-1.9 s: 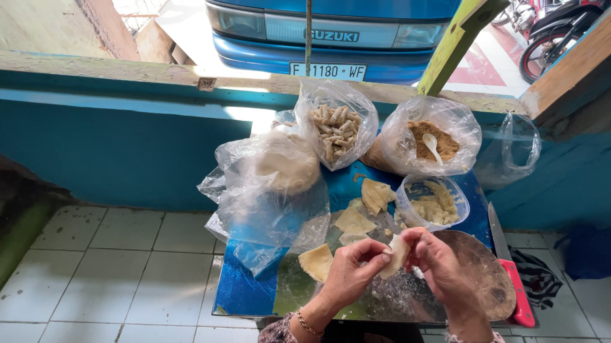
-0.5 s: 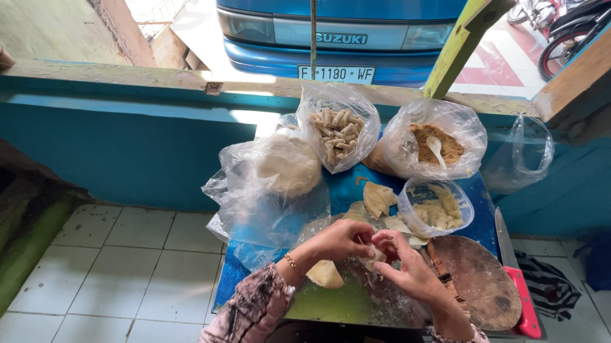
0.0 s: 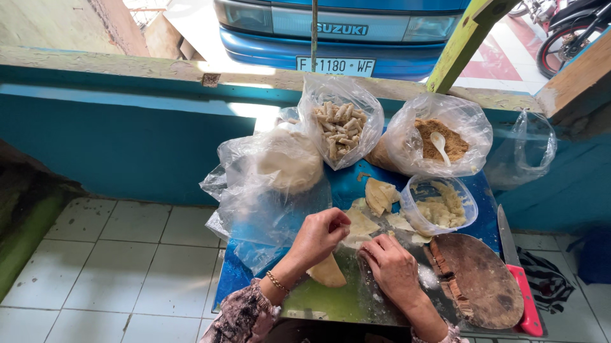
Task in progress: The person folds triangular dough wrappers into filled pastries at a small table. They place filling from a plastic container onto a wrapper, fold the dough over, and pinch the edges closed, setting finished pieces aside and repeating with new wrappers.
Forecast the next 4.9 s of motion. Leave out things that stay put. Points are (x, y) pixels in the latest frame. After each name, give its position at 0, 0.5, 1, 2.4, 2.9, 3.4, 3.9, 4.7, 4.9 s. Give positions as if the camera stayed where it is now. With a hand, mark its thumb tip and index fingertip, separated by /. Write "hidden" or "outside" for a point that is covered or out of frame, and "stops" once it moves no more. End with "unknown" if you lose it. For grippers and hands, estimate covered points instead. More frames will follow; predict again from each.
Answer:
triangular dough wrapper: (357, 242) (354, 247) (362, 249) (381, 259) stops
left hand: (347, 228)/(346, 222) (352, 230)/(352, 227) (359, 237)/(361, 235) (364, 267)/(366, 263) (358, 274)/(360, 269) (364, 277)/(367, 273) (363, 278)/(366, 265) stops
right hand: (363, 255)/(366, 249) (368, 259)/(363, 250) (381, 251)/(385, 248) (406, 248)/(403, 234) (436, 230)/(441, 218) (464, 234)/(462, 221) (399, 262)/(373, 239) (408, 263)/(387, 245) (405, 265)/(383, 247)

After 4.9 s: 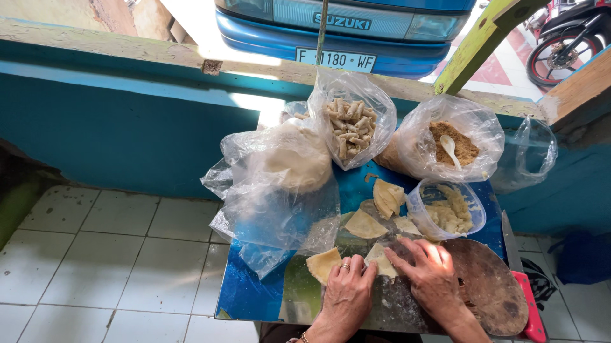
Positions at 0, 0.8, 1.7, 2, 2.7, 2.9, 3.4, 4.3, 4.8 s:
white plastic spoon: (449, 147) hidden (391, 253) (390, 254) (413, 235) (453, 163) hidden hidden hidden
triangular dough wrapper: (380, 260) (383, 262) (384, 262) (381, 261) (379, 260) (380, 260) (378, 258) (374, 258) (367, 251)
left hand: (366, 283)/(372, 267) (366, 278)/(368, 270) (364, 267)/(372, 254) (364, 273)/(375, 259) (354, 265)/(358, 256) (355, 264)/(355, 260) (363, 261)/(358, 257) (362, 268)/(367, 259) (361, 250)/(362, 251)
right hand: (407, 268)/(386, 249) (447, 146)/(444, 150) (413, 259)/(412, 250) (418, 270)/(408, 250) (439, 241)/(435, 234) (473, 168)/(474, 167) (394, 261)/(398, 250) (381, 274)/(382, 250) (372, 252)/(372, 249)

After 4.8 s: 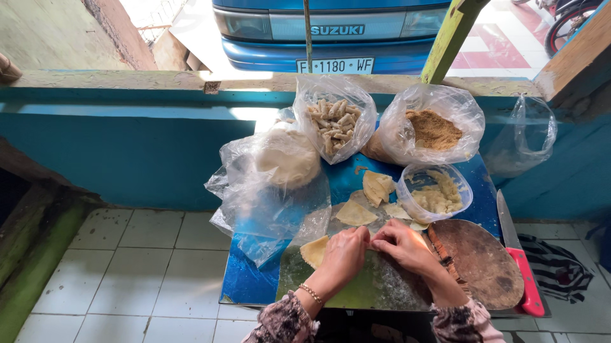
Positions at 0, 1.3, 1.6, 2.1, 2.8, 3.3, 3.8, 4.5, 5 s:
stack of triangular dough wrappers: (314, 252) (314, 252) (314, 252) (314, 252) (314, 252) (314, 252) (314, 252) (321, 256) (328, 251)
left hand: (362, 241)/(364, 242) (366, 247)/(363, 249) (368, 259)/(368, 257) (366, 252)/(369, 249) (366, 254)/(367, 249) (369, 247)/(370, 245) (339, 243)/(339, 235) (318, 255)/(312, 242) (336, 251)/(332, 248)
right hand: (375, 243)/(375, 241) (373, 255)/(377, 249) (376, 257)/(378, 253) (383, 255)/(377, 243) (380, 250)/(380, 244) (377, 245)/(380, 239) (374, 253)/(375, 232) (379, 114)/(363, 97) (339, 266)/(342, 245)

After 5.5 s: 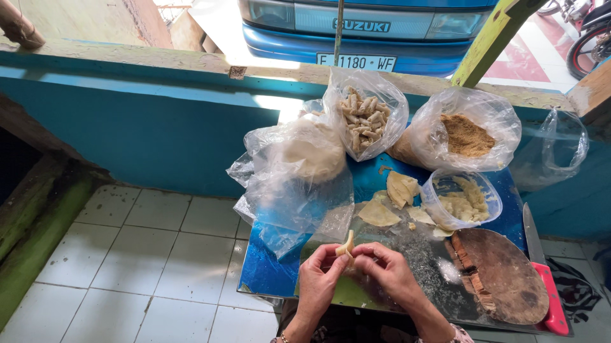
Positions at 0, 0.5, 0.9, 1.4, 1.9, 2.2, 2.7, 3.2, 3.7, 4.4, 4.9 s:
stack of triangular dough wrappers: (347, 247) (350, 253) (350, 251) (337, 248) (323, 245) stops
triangular dough wrapper: hidden hidden (363, 258) (402, 245) (378, 261) (387, 260) (388, 259) (380, 258) (377, 256) (382, 255) (386, 261)
left hand: (346, 257)/(345, 248) (349, 252)/(349, 248) (353, 258)/(350, 250) (330, 250)/(328, 246) (353, 271)/(354, 255) (382, 290)/(383, 277) (377, 286)/(383, 276) (372, 286)/(379, 275) (372, 288)/(378, 275) (371, 285)/(379, 273) (369, 286)/(373, 278)
right hand: (359, 265)/(356, 256) (363, 261)/(359, 256) (375, 253)/(366, 248) (409, 243)/(409, 230) (395, 272)/(394, 250) (472, 236)/(476, 218) (456, 227)/(457, 218) (394, 264)/(376, 240) (391, 264)/(374, 243) (400, 268)/(382, 250) (451, 203)/(447, 191)

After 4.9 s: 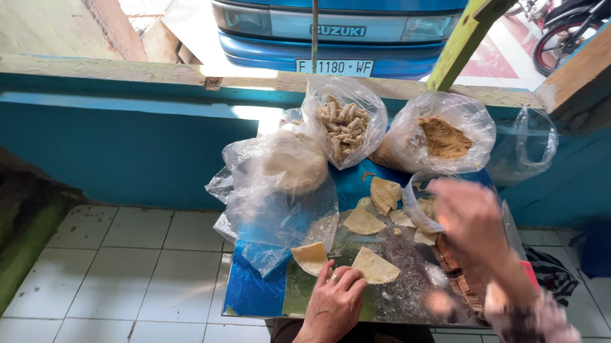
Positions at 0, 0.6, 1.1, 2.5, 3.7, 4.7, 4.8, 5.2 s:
white plastic spoon: hidden hidden hidden hidden (426, 147) (387, 249) (380, 259) (374, 258)
left hand: (359, 294)/(363, 285) (354, 295)/(359, 285) (352, 293)/(356, 286) (352, 293)/(358, 285) (352, 294)/(358, 285) (355, 278)/(358, 261) (356, 277)/(359, 260) (358, 282)/(366, 261)
right hand: (434, 205)/(429, 193) (437, 156)/(442, 151) (423, 145)/(419, 141) (423, 134)/(427, 129) (431, 143)/(429, 147) (402, 245)/(400, 241) (394, 255)/(394, 250) (387, 259)/(386, 250)

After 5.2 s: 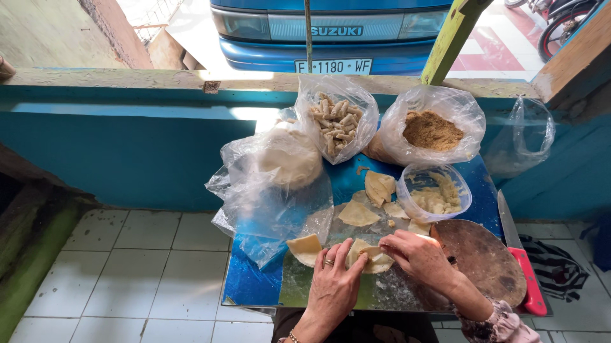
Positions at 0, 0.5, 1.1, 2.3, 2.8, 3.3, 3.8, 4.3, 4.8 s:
white plastic spoon: (372, 251) (372, 250) (375, 250) (425, 215) (459, 135) (452, 137) (383, 248) (379, 248) (451, 140)
left hand: (356, 275)/(364, 254) (362, 264)/(363, 257) (365, 260)/(364, 253) (360, 274)/(361, 260) (354, 273)/(356, 257) (357, 272)/(356, 263) (358, 266)/(363, 253) (358, 270)/(363, 257) (351, 271)/(345, 266)
right hand: (385, 251)/(384, 243) (383, 253)/(382, 245) (386, 254)/(385, 247) (441, 219)/(437, 213) (479, 125)/(480, 129) (462, 126)/(461, 128) (396, 244)/(394, 239) (392, 247)/(390, 241) (474, 143)/(472, 143)

